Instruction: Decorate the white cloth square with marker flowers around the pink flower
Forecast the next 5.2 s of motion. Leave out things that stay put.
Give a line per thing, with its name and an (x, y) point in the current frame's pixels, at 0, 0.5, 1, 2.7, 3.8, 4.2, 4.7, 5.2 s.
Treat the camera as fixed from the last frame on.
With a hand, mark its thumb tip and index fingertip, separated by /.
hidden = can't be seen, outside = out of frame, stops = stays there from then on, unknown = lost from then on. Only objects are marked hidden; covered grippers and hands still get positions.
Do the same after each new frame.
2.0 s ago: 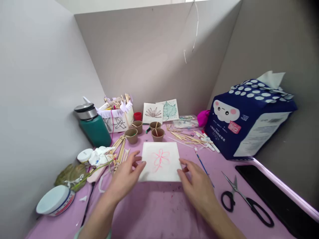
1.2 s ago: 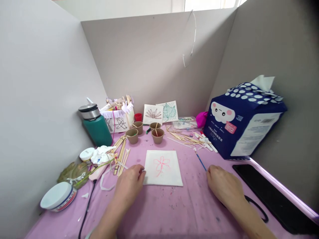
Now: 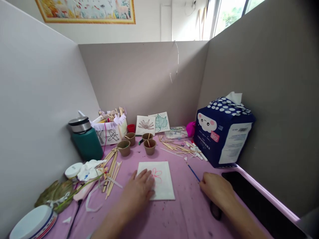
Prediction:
thin blue paintbrush: (195, 175) (187, 176) (184, 168) (201, 198) (180, 138) hidden hidden hidden
left hand: (149, 186)/(153, 177) (138, 174)/(139, 170) (146, 169)/(147, 167) (175, 209)/(177, 221) (147, 163)/(141, 173) stops
right hand: (206, 181)/(206, 185) (198, 184)/(196, 186) (192, 176)/(191, 178) (195, 196)/(187, 198) (180, 130)/(179, 132) unknown

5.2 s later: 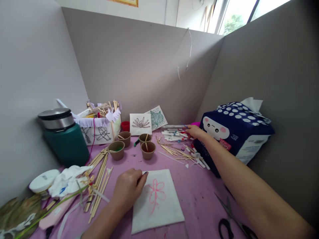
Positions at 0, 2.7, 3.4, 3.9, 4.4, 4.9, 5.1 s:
white marker with orange-red tip: hidden hidden hidden (167, 145) (154, 182) (146, 183) (153, 179)
left hand: (145, 173)/(139, 184) (142, 173)/(138, 184) (142, 173)/(138, 184) (144, 172)/(144, 165) (154, 182)/(152, 184) (150, 184)/(146, 191) (154, 180)/(148, 189)

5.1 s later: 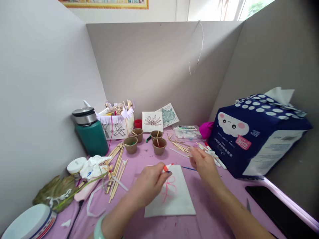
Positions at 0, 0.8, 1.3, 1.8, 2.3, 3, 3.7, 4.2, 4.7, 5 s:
white marker with orange-red tip: (164, 169) (155, 177) (159, 186) (190, 158) (177, 164) (174, 155) (167, 156) (174, 154) (173, 155) (169, 159)
white marker cap: hidden (162, 169) (163, 192) hidden hidden hidden hidden hidden hidden hidden
left hand: (166, 170)/(160, 178) (158, 160)/(164, 167) (161, 164)/(170, 177) (152, 161)/(153, 168) (147, 180)/(150, 173) (147, 180)/(150, 177) (149, 180)/(150, 179) stops
right hand: (194, 146)/(200, 158) (167, 175)/(161, 167) (167, 176)/(159, 169) (178, 159)/(177, 162) (169, 164)/(169, 170) (166, 154)/(167, 158) (160, 160)/(161, 162) (166, 154)/(167, 156) (165, 156)/(166, 158) (162, 161)/(163, 164)

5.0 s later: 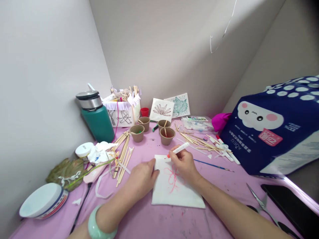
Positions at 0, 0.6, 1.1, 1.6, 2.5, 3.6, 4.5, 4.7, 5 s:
right hand: (170, 152)/(170, 155) (169, 152)/(169, 155) (169, 152)/(170, 155) (167, 155)/(168, 158) (171, 150)/(172, 154) (168, 156)/(168, 160) stops

